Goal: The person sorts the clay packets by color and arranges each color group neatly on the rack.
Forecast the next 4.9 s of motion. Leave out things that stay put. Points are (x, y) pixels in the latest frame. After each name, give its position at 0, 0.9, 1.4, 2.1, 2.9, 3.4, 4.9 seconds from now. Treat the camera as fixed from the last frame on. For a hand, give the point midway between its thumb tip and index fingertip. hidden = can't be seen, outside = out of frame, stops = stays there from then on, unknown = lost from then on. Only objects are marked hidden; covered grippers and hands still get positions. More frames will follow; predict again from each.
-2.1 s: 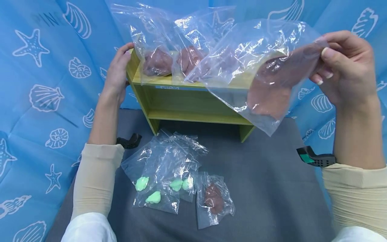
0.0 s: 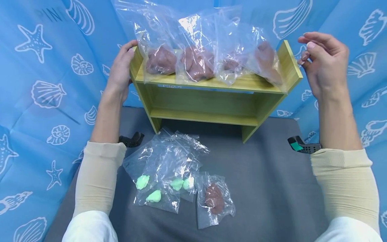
right hand: (310, 40) (304, 110) (273, 143) (246, 169) (225, 189) (217, 197) (214, 195)

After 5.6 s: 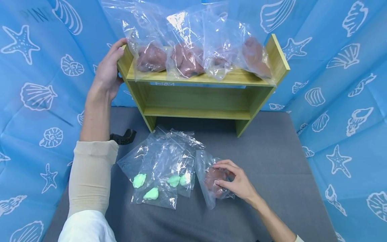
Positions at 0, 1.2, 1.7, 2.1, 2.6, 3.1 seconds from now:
small bag of brown clay: (215, 179) (249, 128) (256, 90) (261, 63) (266, 34) (257, 38)
right hand: (218, 175) (265, 123) unknown

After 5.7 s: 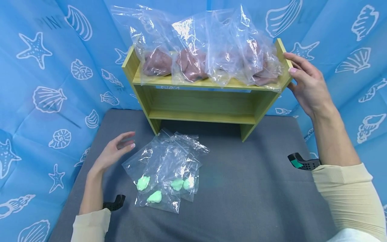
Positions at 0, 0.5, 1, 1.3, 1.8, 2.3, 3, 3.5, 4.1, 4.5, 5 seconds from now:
bag of green clay: (146, 173) (146, 173) (146, 173) (147, 174) (149, 175) (150, 175) (151, 176) (156, 164) (164, 152) (165, 131) (176, 110)
left hand: (138, 139) (139, 150) (140, 160) (141, 163) (140, 163) (141, 163) (147, 169) (150, 159) (157, 143) (161, 124) (174, 104)

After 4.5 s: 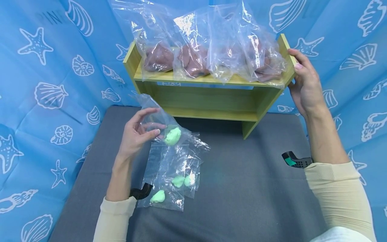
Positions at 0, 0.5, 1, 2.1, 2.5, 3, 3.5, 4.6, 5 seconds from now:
bag of green clay: (166, 128) (177, 107) (176, 98) (175, 95) stops
left hand: (161, 121) (175, 101) (179, 91) (177, 87) (173, 95) (166, 112) (156, 132) (147, 172) (147, 178)

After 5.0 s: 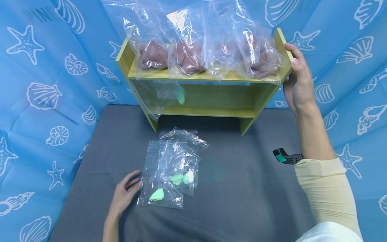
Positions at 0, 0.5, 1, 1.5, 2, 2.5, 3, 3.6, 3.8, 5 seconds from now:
bag of green clay: (160, 183) (166, 183) (165, 188) (168, 192) (170, 185) (179, 176) (186, 147) (183, 111) (181, 103) (175, 96)
left hand: (145, 177) (151, 183) (161, 188) (165, 190) (168, 181) (173, 167) (180, 144) (178, 106) (177, 98) (167, 94)

